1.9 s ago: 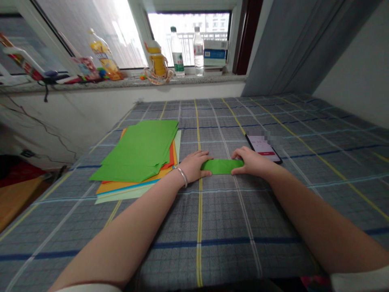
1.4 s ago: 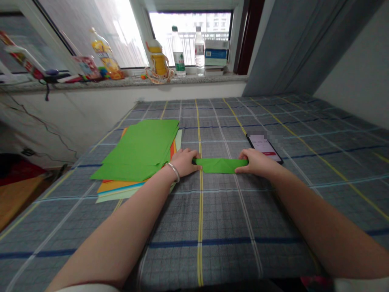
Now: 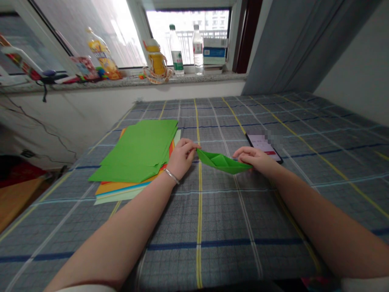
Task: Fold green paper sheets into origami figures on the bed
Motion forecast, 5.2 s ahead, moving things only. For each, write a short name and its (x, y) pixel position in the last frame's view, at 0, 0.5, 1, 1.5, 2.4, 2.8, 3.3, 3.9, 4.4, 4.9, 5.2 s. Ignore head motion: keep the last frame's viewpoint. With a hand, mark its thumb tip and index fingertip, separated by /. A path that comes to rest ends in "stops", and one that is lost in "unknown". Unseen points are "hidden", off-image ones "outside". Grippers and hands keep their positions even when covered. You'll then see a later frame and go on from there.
green origami boat: (223, 162) (219, 166) (222, 163) (222, 162) (224, 166) (224, 170) (224, 167) (223, 169) stops
left hand: (194, 149)/(200, 148) (201, 165)/(212, 156) (213, 170)/(217, 168) (215, 168)/(218, 167) (213, 172)/(217, 173) (213, 171)/(214, 172) (213, 170)/(216, 172) (210, 170)/(215, 173) stops
right hand: (240, 159)/(234, 159) (235, 165)/(223, 152) (231, 168)/(225, 169) (229, 166)/(224, 168) (231, 168)/(228, 172) (232, 168)/(230, 173) (230, 166)/(227, 171) (235, 168)/(229, 172) (235, 169)/(230, 174) (233, 170)/(229, 176) (234, 169)/(228, 176)

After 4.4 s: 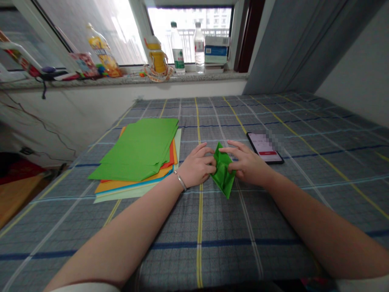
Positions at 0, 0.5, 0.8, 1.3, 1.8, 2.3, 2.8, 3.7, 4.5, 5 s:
green origami boat: (223, 170) (222, 171) (222, 171) (224, 173) (225, 172) (223, 170) (223, 170) (221, 162) (238, 129) (237, 127)
left hand: (210, 171)/(213, 174) (210, 172)/(214, 176) (209, 172)/(214, 176) (211, 173)/(215, 177) (217, 174)/(215, 176) (213, 177)/(216, 176) (212, 174)/(216, 175) (200, 155)/(205, 155) (200, 157)/(204, 157) (200, 157)/(204, 158)
right hand: (236, 169)/(231, 173) (234, 169)/(230, 176) (234, 169)/(229, 175) (236, 169)/(231, 174) (234, 170)/(230, 175) (234, 169)/(228, 174) (232, 169)/(227, 175) (219, 186)/(232, 183) (244, 133)/(249, 135) (242, 135)/(246, 132)

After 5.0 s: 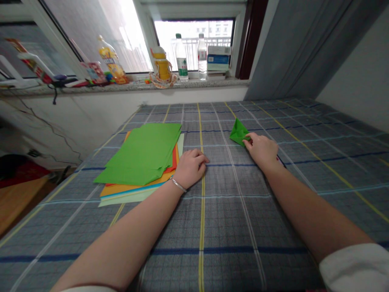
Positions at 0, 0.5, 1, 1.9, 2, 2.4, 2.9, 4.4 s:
green paper sheet: (151, 148) (151, 148) (151, 147) (153, 147) (156, 148) (180, 152) (201, 158) (219, 186)
left hand: (203, 163)/(207, 163) (199, 160)/(201, 153) (172, 156)/(165, 153) (169, 154)/(170, 158) (174, 153)/(175, 155) (207, 168)/(207, 155) (222, 171)/(220, 167) (198, 165)/(192, 144)
right hand: (244, 141)/(248, 138) (233, 159)/(231, 155) (228, 168)/(224, 164) (227, 167)/(224, 164) (228, 167)/(224, 163) (225, 169)/(219, 158) (223, 174)/(214, 175) (248, 202)/(242, 201)

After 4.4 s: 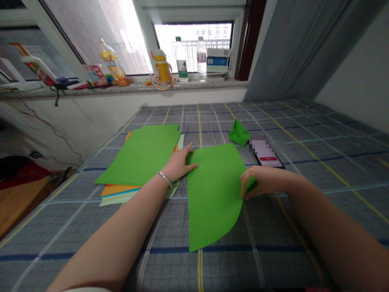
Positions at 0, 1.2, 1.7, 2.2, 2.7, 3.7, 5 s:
green paper sheet: (218, 185) (220, 166) (221, 165) (223, 169) (222, 170) stops
left hand: (197, 165)/(192, 144) (199, 157)/(197, 147) (198, 159)/(197, 144) (200, 157)/(200, 150) (196, 154)/(198, 150) (197, 154)/(197, 150) (194, 159)/(198, 157)
right hand: (246, 201)/(241, 200) (234, 162)/(237, 162) (236, 156)/(242, 141) (240, 153)/(242, 143) (242, 150)/(243, 148) (242, 150)/(243, 150) (235, 155)/(233, 155)

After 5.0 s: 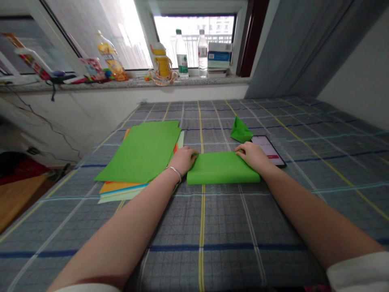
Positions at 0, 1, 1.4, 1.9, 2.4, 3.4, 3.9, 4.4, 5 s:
green paper sheet: (222, 168) (223, 170) (219, 171) (219, 171) (219, 172) (221, 172) (221, 172) (220, 172) (219, 159)
left hand: (195, 156)/(198, 154) (206, 162)/(215, 159) (206, 162)/(213, 159) (216, 175)/(216, 157) (220, 193)/(219, 160) (199, 196)/(202, 160) (193, 197)/(200, 159) (201, 198)/(207, 161) (221, 180)/(219, 177)
right hand: (237, 152)/(235, 152) (238, 156)/(226, 156) (222, 163)/(217, 156) (218, 180)/(217, 156) (219, 189)/(218, 156) (247, 191)/(237, 160) (251, 190)/(240, 161) (244, 192)/(233, 164) (228, 179)/(226, 179)

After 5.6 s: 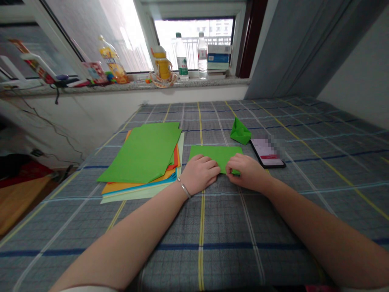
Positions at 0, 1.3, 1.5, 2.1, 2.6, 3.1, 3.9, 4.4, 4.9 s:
green paper sheet: (219, 159) (211, 153) (210, 153) (220, 155) (221, 157) (220, 161) (222, 162) (221, 163) (215, 165)
left hand: (219, 174)/(215, 174) (215, 168)/(214, 168) (218, 170)/(214, 170) (202, 162)/(202, 162) (189, 164)/(189, 165) (183, 173)/(184, 174) (193, 173)/(200, 170) (188, 167)/(196, 164) (197, 165)/(200, 163)
right hand: (230, 173)/(230, 175) (223, 169)/(220, 167) (220, 172)/(221, 173) (229, 170)/(226, 169) (237, 171)/(236, 174) (237, 175)/(239, 180) (255, 170)/(243, 170) (246, 164)/(243, 167) (236, 167)/(232, 166)

